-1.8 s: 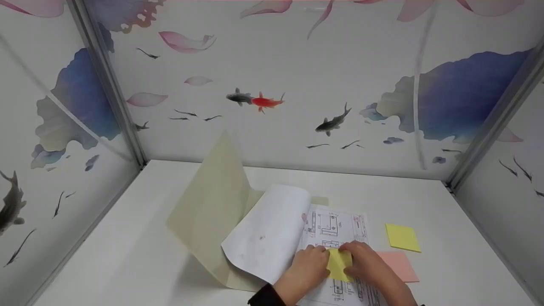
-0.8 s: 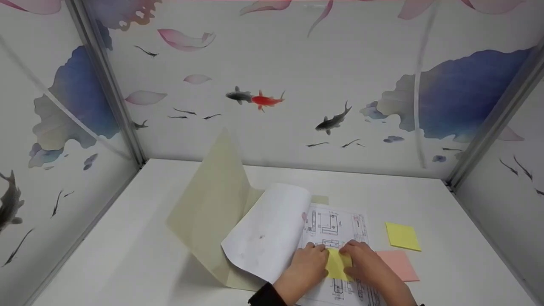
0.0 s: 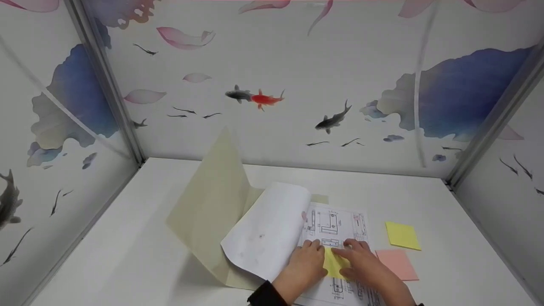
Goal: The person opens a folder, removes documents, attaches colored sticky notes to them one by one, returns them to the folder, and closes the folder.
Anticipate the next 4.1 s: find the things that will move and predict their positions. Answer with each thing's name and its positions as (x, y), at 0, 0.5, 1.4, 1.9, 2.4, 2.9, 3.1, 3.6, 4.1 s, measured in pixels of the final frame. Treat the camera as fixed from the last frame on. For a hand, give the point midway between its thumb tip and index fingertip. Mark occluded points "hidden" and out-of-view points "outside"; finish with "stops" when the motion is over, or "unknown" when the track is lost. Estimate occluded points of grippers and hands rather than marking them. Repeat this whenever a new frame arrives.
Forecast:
stack of printed documents: (308, 245) (308, 245) (308, 245) (308, 245) (308, 246) (310, 246) (312, 245) (320, 245) (328, 249)
left hand: (328, 259) (328, 258) (327, 263) (310, 257) (266, 256) (262, 241) (268, 234) (288, 227) (303, 237)
right hand: (338, 262) (345, 260) (353, 263) (356, 264) (361, 264) stops

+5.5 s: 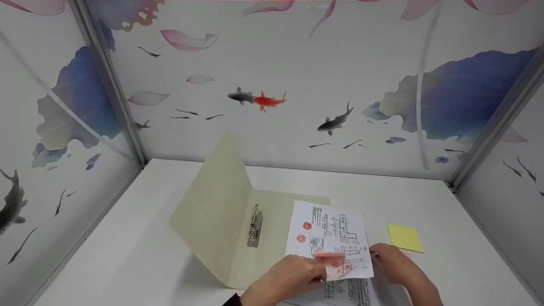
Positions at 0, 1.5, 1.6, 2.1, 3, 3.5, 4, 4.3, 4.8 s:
stack of printed documents: (328, 249) (326, 253) (326, 253) (329, 253) (329, 254) (329, 253) (328, 245) (326, 237) (323, 236)
left hand: (327, 282) (298, 250) (299, 251) (301, 245) (298, 239) (301, 243) (297, 240) (292, 233) (277, 220)
right hand: (371, 256) (359, 260) (358, 259) (357, 258) (355, 258) (356, 258) (364, 243) (363, 243) (359, 239)

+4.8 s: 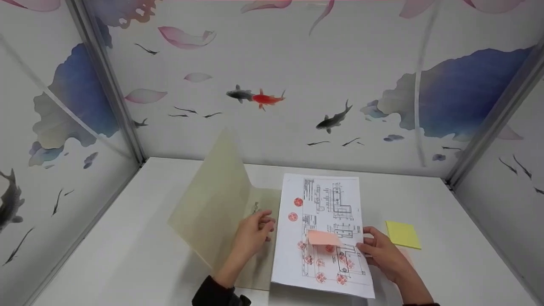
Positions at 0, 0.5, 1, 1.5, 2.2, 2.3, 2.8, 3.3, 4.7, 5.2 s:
stack of printed documents: (322, 233) (312, 236) (301, 236) (297, 235) (295, 236) (293, 236) (289, 239) (289, 239) (289, 240) (301, 243)
left hand: (277, 218) (258, 215) (255, 231) (248, 208) (209, 188) (209, 188) (209, 189) (216, 190) (265, 224) (272, 217)
right hand: (358, 236) (349, 238) (338, 237) (335, 236) (332, 237) (331, 237) (327, 236) (327, 236) (320, 250) (330, 254)

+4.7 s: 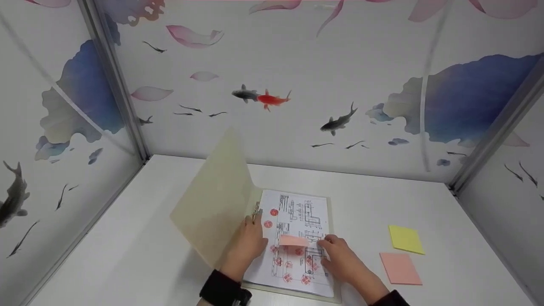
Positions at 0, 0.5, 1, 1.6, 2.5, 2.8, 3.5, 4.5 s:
stack of printed documents: (292, 241) (303, 245) stops
left hand: (268, 225) (275, 218) (276, 211) (267, 212) (260, 244) (260, 245) (264, 248) (264, 239)
right hand: (322, 252) (332, 256) stops

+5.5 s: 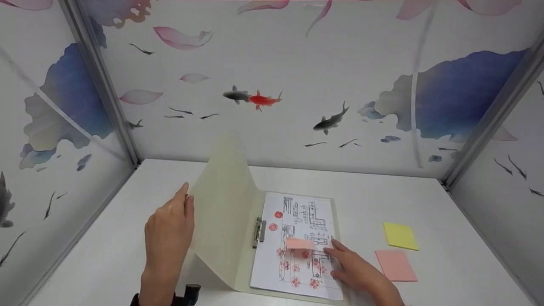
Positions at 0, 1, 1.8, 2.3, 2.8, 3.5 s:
beige folder: (245, 221) (262, 234) (291, 227) (290, 236) (288, 239) hidden
left hand: (196, 194) (260, 206) (312, 256) (317, 281) (320, 300) unknown
right hand: (328, 262) (328, 262) (329, 256) (344, 238) (331, 248) unknown

